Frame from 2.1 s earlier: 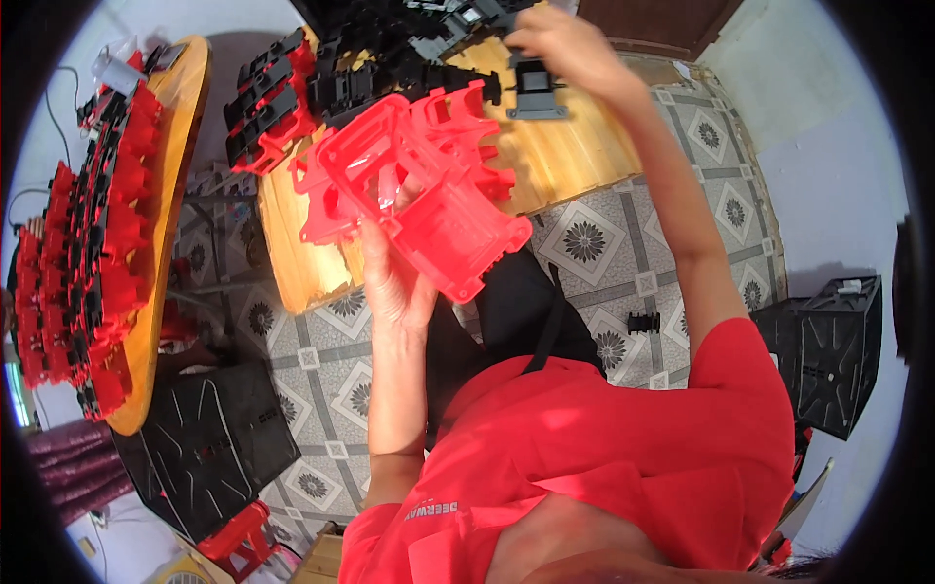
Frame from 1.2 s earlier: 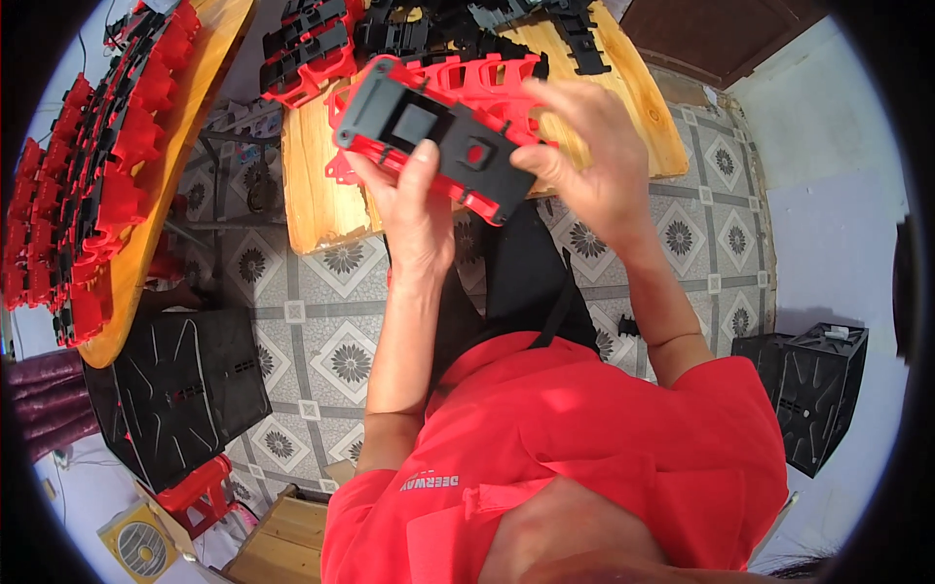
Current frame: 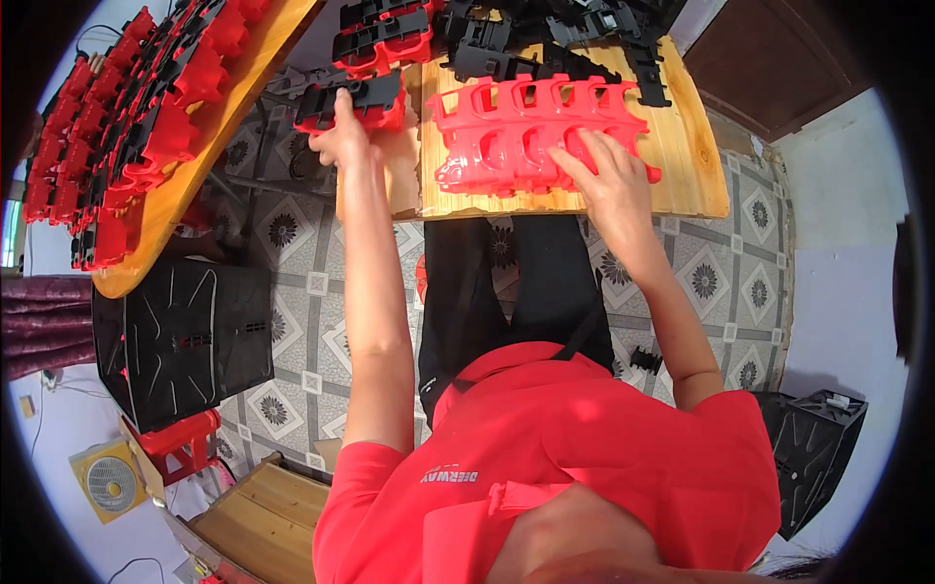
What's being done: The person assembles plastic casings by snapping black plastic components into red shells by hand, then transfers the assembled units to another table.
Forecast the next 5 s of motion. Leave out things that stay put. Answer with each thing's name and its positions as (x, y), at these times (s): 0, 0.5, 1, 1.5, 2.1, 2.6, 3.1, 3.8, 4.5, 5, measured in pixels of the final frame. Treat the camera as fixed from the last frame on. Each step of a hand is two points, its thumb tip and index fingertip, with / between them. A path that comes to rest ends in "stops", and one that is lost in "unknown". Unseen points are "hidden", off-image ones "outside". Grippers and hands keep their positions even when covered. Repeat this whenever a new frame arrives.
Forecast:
red plastic shell: (354, 120) (388, 92) stops
black plastic base plate: (351, 99) (381, 72) stops
red plastic shell: (617, 120) (638, 138) (674, 140) (664, 118) (604, 130) (584, 146) (558, 145) (458, 139) (367, 160) (387, 146)
black plastic base plate: (647, 72) (647, 72) (647, 72) (647, 72) (676, 104) (636, 135) (587, 139) (465, 123) (360, 137) (383, 123)
left hand: (347, 92)/(316, 135) (585, 172)/(584, 131) (634, 204)/(651, 149) (636, 134)/(555, 79) (547, 123)/(550, 98) (577, 138)/(556, 104) (574, 141)/(519, 92) (456, 117)/(402, 95) (337, 138)/(319, 145) (396, 116)/(336, 148)
right hand: (588, 179)/(561, 148) (638, 179)/(641, 163) (682, 176)/(682, 169) (689, 192)/(677, 175) (679, 101)/(674, 91) (648, 179)/(651, 150) (612, 195)/(610, 139) (546, 146)/(526, 82) (552, 176)/(549, 133) (652, 150)/(682, 132)

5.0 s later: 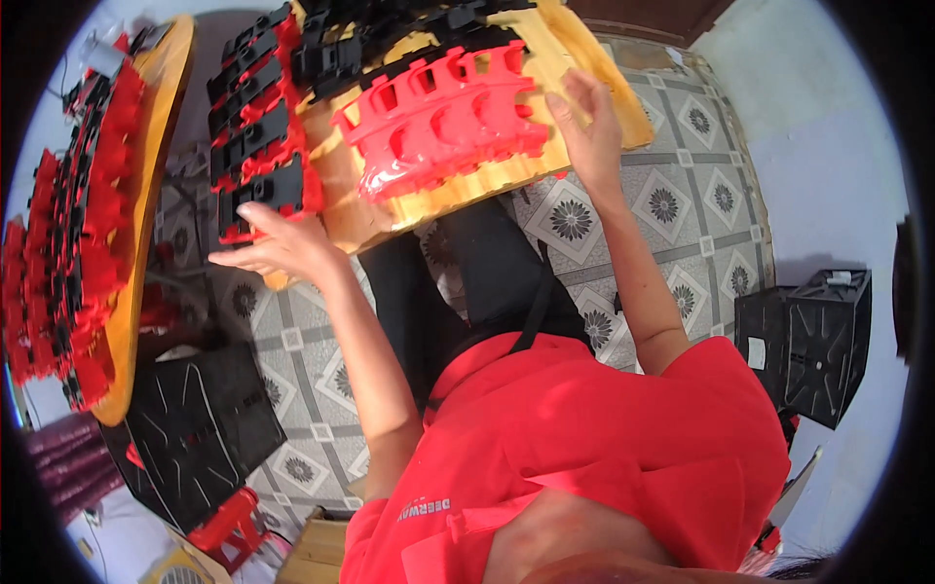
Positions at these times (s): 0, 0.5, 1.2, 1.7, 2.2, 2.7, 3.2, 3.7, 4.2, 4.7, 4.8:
red plastic shell: (504, 105) (529, 89) (407, 192) (414, 187) (418, 164) (407, 187) (394, 193) (374, 224) (376, 236) (362, 133) (364, 128)
black plastic base plate: hidden hidden (535, 34) (543, 98) (488, 124) (419, 159) (402, 174) (386, 207) (366, 249) (357, 112) (356, 106)
left hand: (264, 186)/(232, 233) (528, 154)/(431, 87) (378, 224)/(353, 178) (388, 216)/(355, 167) (418, 202)/(333, 164) (432, 210)/(331, 169) (393, 189)/(339, 166) (378, 208)/(334, 185) (336, 247)/(332, 229) (342, 108)/(329, 134) (343, 104)/(336, 139)
right hand: (534, 107)/(563, 73) (584, 165)/(577, 143) (558, 71)/(559, 56) (540, 75)/(531, 59) (539, 150)/(547, 122) (466, 190)/(490, 168) (452, 204)/(447, 134) (403, 205)/(399, 167) (431, 177)/(402, 138) (543, 121)/(540, 72) (579, 103)/(592, 63)

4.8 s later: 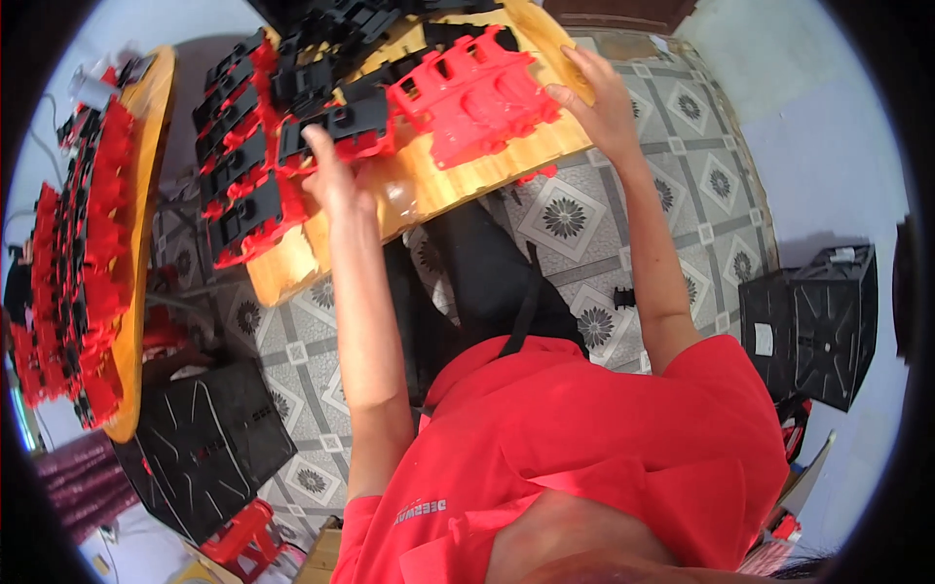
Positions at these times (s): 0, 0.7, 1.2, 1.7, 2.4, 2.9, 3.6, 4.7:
red plastic shell: (514, 80) (551, 72) (457, 139) (443, 157) (417, 210) (360, 212) (344, 201) (344, 201)
black plastic base plate: (470, 32) (516, 47) (541, 57) (482, 131) (418, 197) (353, 191) (338, 177) (338, 177)
red plastic shell: hidden (446, 96) (446, 96) (446, 96) (446, 96) (451, 106) (517, 98) (440, 176)
left hand: (317, 126)/(318, 159) (538, 143)/(480, 73) (428, 154)/(420, 121) (401, 161)/(398, 114) (424, 215)/(359, 192) (359, 205)/(322, 217) (478, 145)/(473, 99) (432, 207)/(413, 152)
right hand: (546, 100)/(556, 58) (608, 114)/(604, 107) (551, 73)/(550, 60) (531, 161)/(511, 133) (475, 236)/(462, 168) (460, 114)/(492, 86) (551, 132)/(550, 112) (457, 1)/outside

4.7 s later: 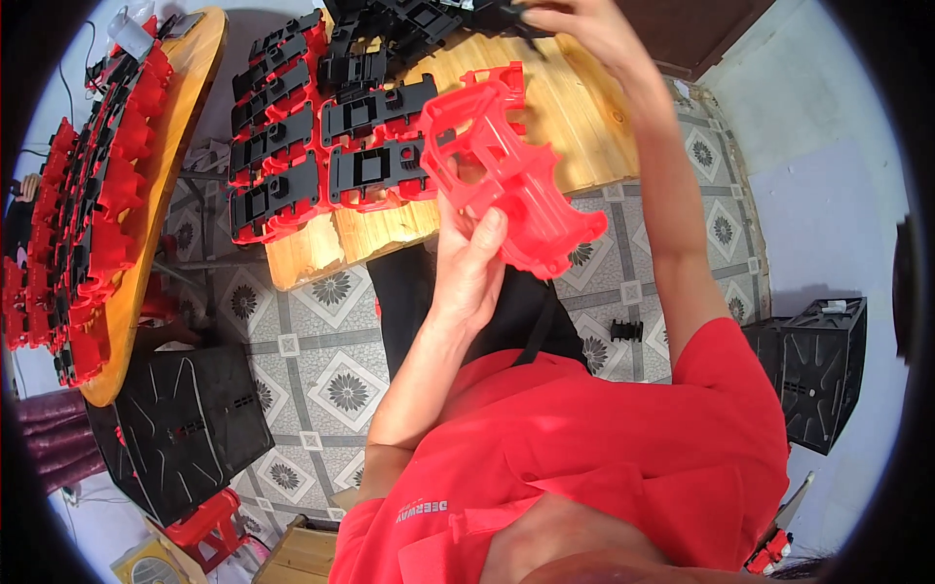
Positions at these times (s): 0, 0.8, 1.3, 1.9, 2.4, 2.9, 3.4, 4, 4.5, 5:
red plastic shell: (508, 182) (488, 177) (523, 163) (630, 123) (580, 86) stops
black plastic base plate: (504, 18) (532, 155) (534, 146) (639, 110) (588, 68) stops
red plastic shell: (500, 88) (500, 88) (500, 88) (500, 88) (540, 74) (468, 161) (380, 194) (473, 159) (482, 155) (540, 199)
black plastic base plate: hidden hidden hidden hidden hidden hidden outside (503, 112) (510, 125) (556, 183)
left hand: (501, 211)/(475, 155) (509, 197)/(454, 134) (524, 160)/(446, 126) (550, 159)/(550, 94) (525, 121)/(534, 65) (482, 202)/(394, 139) (335, 237)/(331, 173) (454, 153)/(398, 113) (483, 156)/(403, 114) (552, 188)/(484, 143)
right hand: (540, 21)/(533, 14) (577, 184)/(557, 162) (596, 175)/(572, 134) (652, 131)/(647, 119) (622, 85)/(634, 74) (463, 104)/(432, 77) outside (552, 129)/(574, 118) (535, 165)/(574, 153) (580, 228)/(587, 171)

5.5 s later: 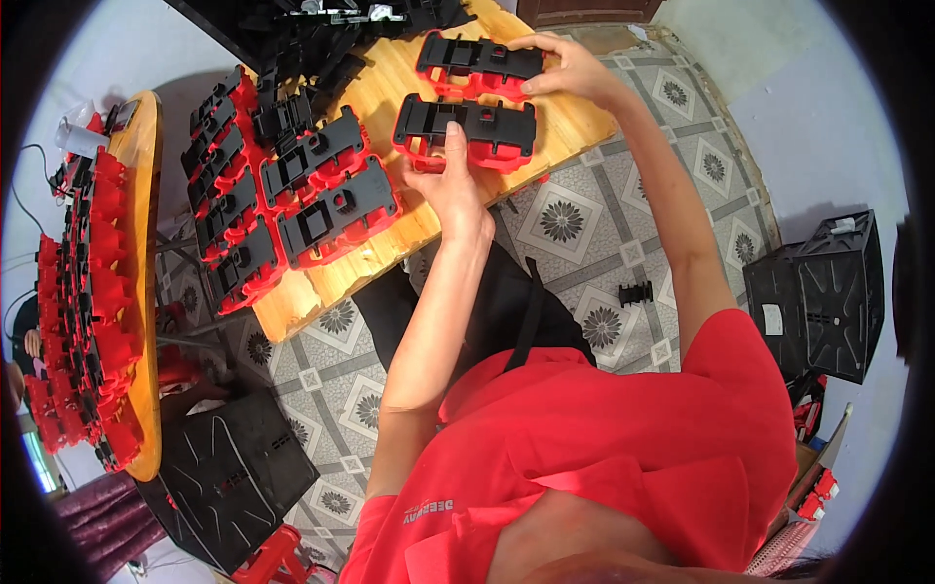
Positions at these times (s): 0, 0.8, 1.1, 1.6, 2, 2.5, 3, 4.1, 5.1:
red plastic shell: (476, 76) (431, 93) stops
black plastic base plate: (479, 57) (421, 77) stops
red plastic shell: hidden hidden hidden hidden hidden hidden (556, 205) (397, 287) (360, 283)
red plastic shell: hidden hidden hidden hidden hidden hidden (531, 218) (447, 333) (447, 333)
left hand: (453, 127)/(413, 142) (476, 156)/(426, 158) (480, 211)/(414, 198) (512, 305)/(510, 279) (518, 300)/(513, 278) (516, 300)/(512, 276) (512, 288)/(493, 247) (359, 338)/(351, 256) (266, 354)/(334, 190)
right hand: (523, 88)/(508, 49) (502, 41)/(489, 13) (660, 91)/(657, 88) (545, 164)/(563, 159) (495, 124)/(518, 96) (491, 137)/(514, 108) (564, 179)/(576, 168) (476, 158)/(466, 131) (438, 152)/(416, 84)

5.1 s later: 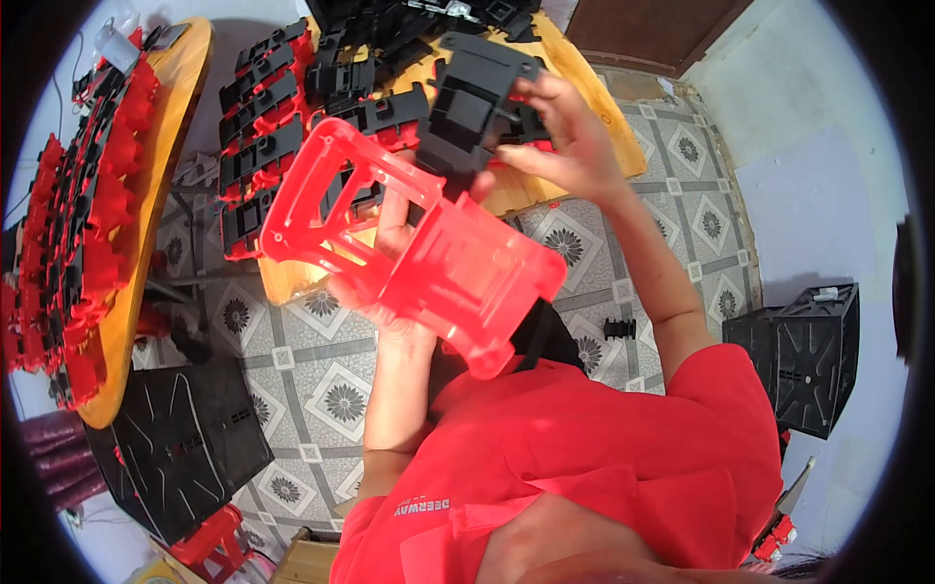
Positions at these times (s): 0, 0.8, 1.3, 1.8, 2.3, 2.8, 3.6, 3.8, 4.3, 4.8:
red plastic shell: (413, 248) (438, 186) (438, 194) (436, 184) (474, 157) (578, 99) (582, 81) stops
black plastic base plate: (470, 111) (552, 78) (481, 162) (452, 162) (455, 193) (586, 81) (589, 74) stops
red plastic shell: (478, 319) (478, 319) (478, 319) (478, 319) (478, 319) (478, 319) (455, 312) (426, 321) (387, 358) (365, 322)
black plastic base plate: hidden hidden hidden hidden hidden hidden hidden hidden outside (412, 200)
left hand: (310, 295)/(417, 150) (339, 210)/(412, 136) (387, 176)/(418, 142) (424, 153)/(366, 119) (415, 181)/(403, 142) (452, 312)/(446, 274) (466, 318)/(419, 275) (424, 326)/(386, 293) (343, 385)/(361, 305) (324, 331)/(381, 222)
right hand: (519, 145)/(526, 79) (579, 116)/(578, 80) (529, 215)/(505, 195) (527, 212)/(510, 143) (528, 223)/(532, 143) (615, 94)/(614, 95) (568, 10)/(566, 4) outside outside (511, 146)/(516, 127)

